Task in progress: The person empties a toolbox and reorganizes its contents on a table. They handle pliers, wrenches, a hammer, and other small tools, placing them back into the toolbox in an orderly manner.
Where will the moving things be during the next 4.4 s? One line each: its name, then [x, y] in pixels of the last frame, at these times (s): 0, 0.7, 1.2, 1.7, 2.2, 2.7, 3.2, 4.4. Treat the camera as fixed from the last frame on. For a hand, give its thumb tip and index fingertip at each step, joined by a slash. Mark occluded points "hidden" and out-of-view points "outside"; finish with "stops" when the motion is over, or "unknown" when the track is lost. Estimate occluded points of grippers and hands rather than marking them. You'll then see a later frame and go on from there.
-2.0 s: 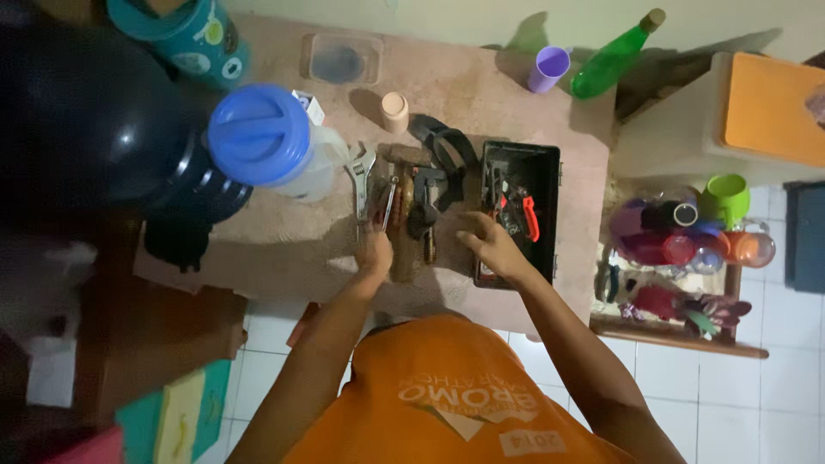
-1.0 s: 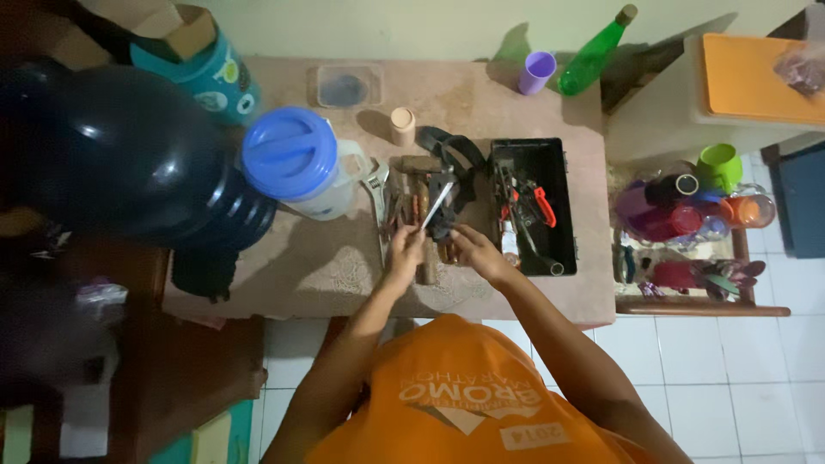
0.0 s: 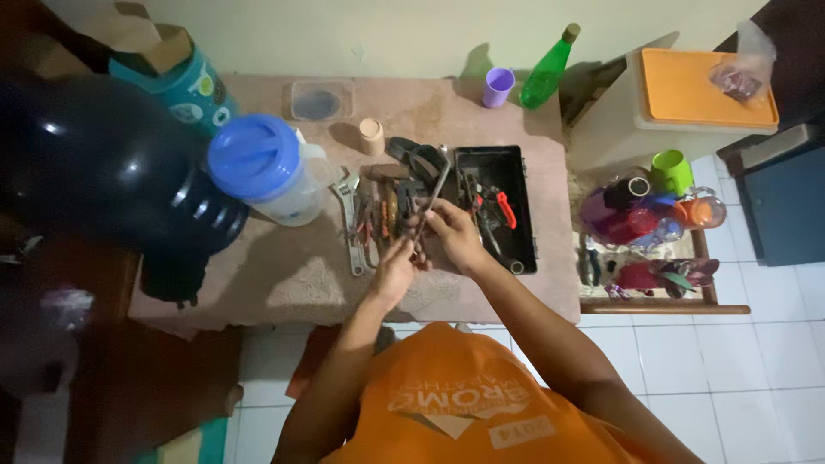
silver offset ring spanner: [431, 200] [437, 211] [472, 207] [468, 202] [432, 202] [456, 207] [492, 213] [463, 195]
left hand: [407, 241]/[417, 243] [430, 254]/[427, 249] [449, 239]/[449, 240] [449, 235]/[452, 241] [424, 177]/[430, 181] [433, 185]/[437, 178] [489, 226]/[477, 214] [354, 235]/[334, 230]
right hand: [429, 215]/[419, 208] [427, 224]/[433, 223] [461, 217]/[461, 217] [464, 215]/[458, 211] [439, 220]/[442, 214] [481, 222]/[471, 223] [486, 231]/[484, 233] [424, 235]/[423, 223]

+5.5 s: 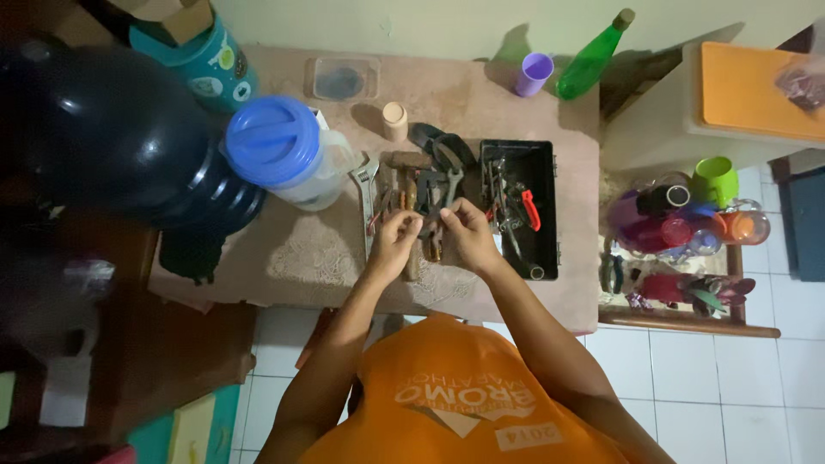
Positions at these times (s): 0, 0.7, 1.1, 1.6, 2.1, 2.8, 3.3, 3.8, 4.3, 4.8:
dark open-end wrench: [446, 202] [453, 198] [447, 184] [457, 197] [490, 212] [502, 215] hidden hidden hidden hidden
red-handled long-nose pliers: [384, 206] [384, 206] [384, 206] [384, 206] [384, 206] [384, 206] [384, 206] [384, 206] [403, 200] [427, 195]
left hand: [421, 220]/[423, 218] [458, 183]/[456, 187] [458, 191]/[459, 185] [461, 193]/[466, 193] [492, 198]/[495, 198] [482, 244]/[473, 249] [397, 231]/[388, 228] [361, 215]/[359, 217] [407, 221]/[397, 201] [411, 212]/[415, 207]
right hand: [443, 212]/[446, 221] [459, 220]/[452, 230] [456, 221]/[452, 221] [461, 221]/[459, 227] [503, 229]/[485, 231] [510, 201]/[504, 208] [471, 206]/[486, 190] [424, 263]/[425, 239] [418, 220]/[417, 221] [442, 214]/[436, 219]

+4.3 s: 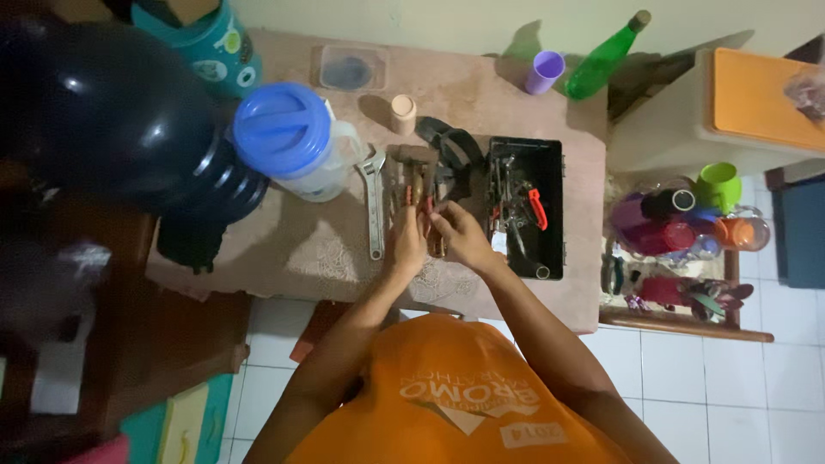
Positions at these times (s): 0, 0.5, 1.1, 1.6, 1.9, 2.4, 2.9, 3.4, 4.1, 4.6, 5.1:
red-handled long-nose pliers: [419, 196] [445, 192] [456, 182] [464, 175] [469, 191] [481, 195] [461, 182] [462, 185] [468, 199] [508, 216] [541, 216]
left hand: [422, 218]/[414, 197] [430, 209]/[433, 204] [450, 205]/[452, 206] [453, 197]/[447, 199] [457, 207]/[458, 212] [450, 215]/[456, 229] [443, 205]/[442, 224] [450, 207]/[450, 216] [479, 215]/[477, 213] [508, 234]/[509, 244] [532, 225]/[524, 238]
right hand: [434, 217]/[432, 218] [463, 213]/[456, 218] [469, 211]/[467, 213] [479, 208]/[477, 210] [470, 217]/[471, 220] [482, 211]/[473, 220] [479, 212]/[470, 210] [473, 215]/[470, 215] [473, 238]/[480, 223] [527, 243]/[530, 246] [569, 240]/[567, 244]

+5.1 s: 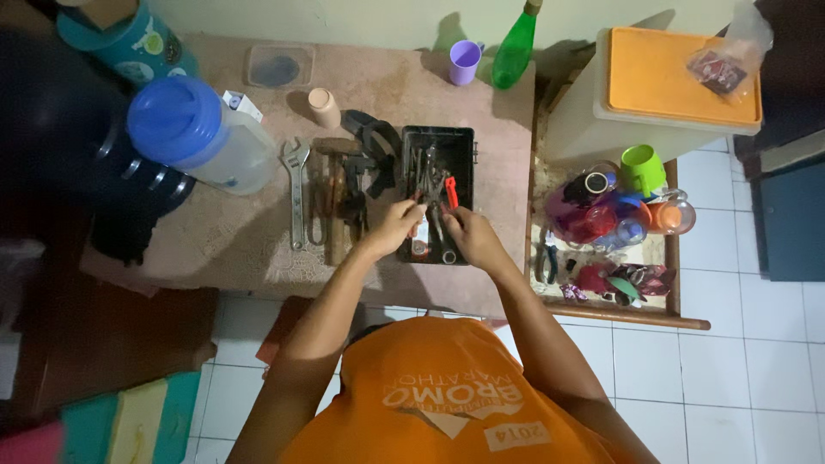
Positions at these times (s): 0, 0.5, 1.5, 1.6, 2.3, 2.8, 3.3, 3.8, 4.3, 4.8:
red-handled long-nose pliers: [431, 197] [429, 181] [422, 176] stops
large silver adjustable wrench: [297, 193] [297, 193] [295, 196] [297, 194] [307, 192] [334, 169] [310, 210] stops
left hand: [421, 207]/[418, 221] [395, 235]/[395, 230] [314, 241]/[302, 239] [310, 240]/[294, 233] [317, 227]/[313, 221] [339, 242]/[324, 221] [284, 177]/[278, 158] stops
right hand: [446, 216]/[450, 221] [439, 183]/[449, 192] [369, 227]/[374, 223] [364, 228]/[370, 225] [330, 228]/[332, 226] [322, 163]/[319, 156] [291, 199]/[290, 206] [294, 198]/[294, 204] [297, 196]/[298, 200] [299, 198]/[295, 195]

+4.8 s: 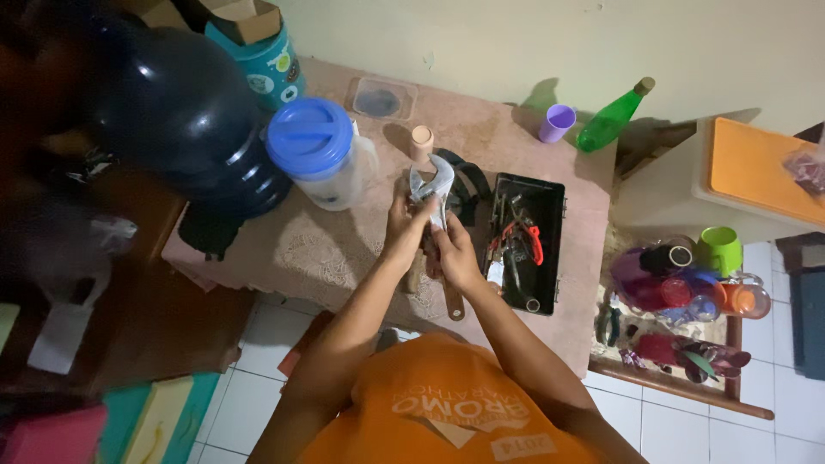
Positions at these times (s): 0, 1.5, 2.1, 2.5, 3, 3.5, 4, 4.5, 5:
large silver adjustable wrench: [441, 236] [438, 241] [436, 244] [428, 244] [416, 248] [400, 250] [393, 249] [399, 240] [403, 238]
left hand: [433, 202]/[424, 186] [433, 200]/[423, 185] [431, 204]/[424, 188] [418, 204]/[419, 199] [398, 205]/[402, 211] [374, 209]/[384, 212] [373, 209]/[374, 206] [382, 201]/[382, 198] [383, 198]/[387, 195]
right hand: [434, 227]/[428, 223] [432, 231]/[425, 220] [428, 233]/[424, 237] [419, 236]/[420, 243] [407, 240]/[403, 240] [391, 245]/[388, 248] [382, 246]/[376, 236] [387, 235]/[383, 232] [389, 236]/[388, 231]

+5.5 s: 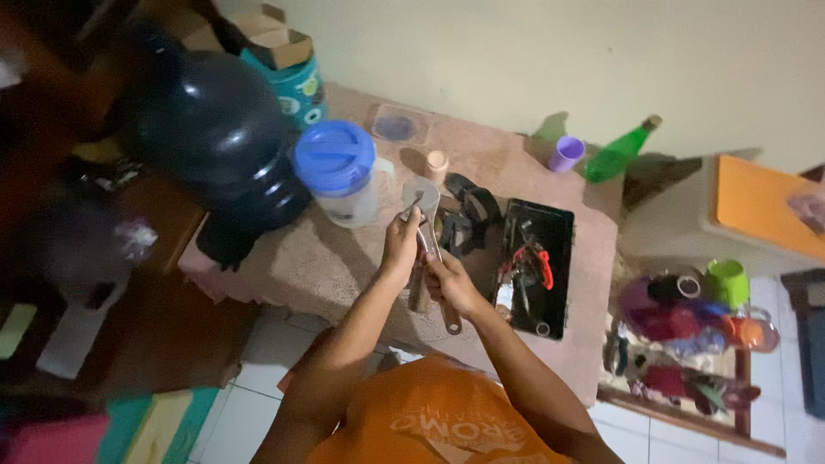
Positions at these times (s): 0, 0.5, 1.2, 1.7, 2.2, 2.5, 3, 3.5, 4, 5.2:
large silver adjustable wrench: [434, 254] [511, 273] [526, 289] [520, 277] [524, 267] stops
rusty metal tin snips: [405, 252] [405, 252] [405, 252] [405, 252] [405, 252] [405, 252] [405, 252] [402, 251] [428, 232] [465, 213]
left hand: [415, 210]/[425, 218] [523, 271]/[518, 272] [542, 286]/[534, 281] [522, 281]/[513, 281] [447, 269]/[439, 266] [426, 273]/[414, 264] [395, 264]/[391, 259] [402, 264]/[401, 266] [423, 261]/[421, 262] [462, 276]/[439, 221]
right hand: [428, 256]/[425, 263] [512, 279]/[514, 265] [532, 287]/[536, 278] [521, 281]/[528, 273] [513, 266]/[528, 255] [469, 272]/[480, 264] [460, 287]/[465, 275] [448, 286]/[452, 277] [436, 251]/[435, 249] [462, 227]/[462, 229]

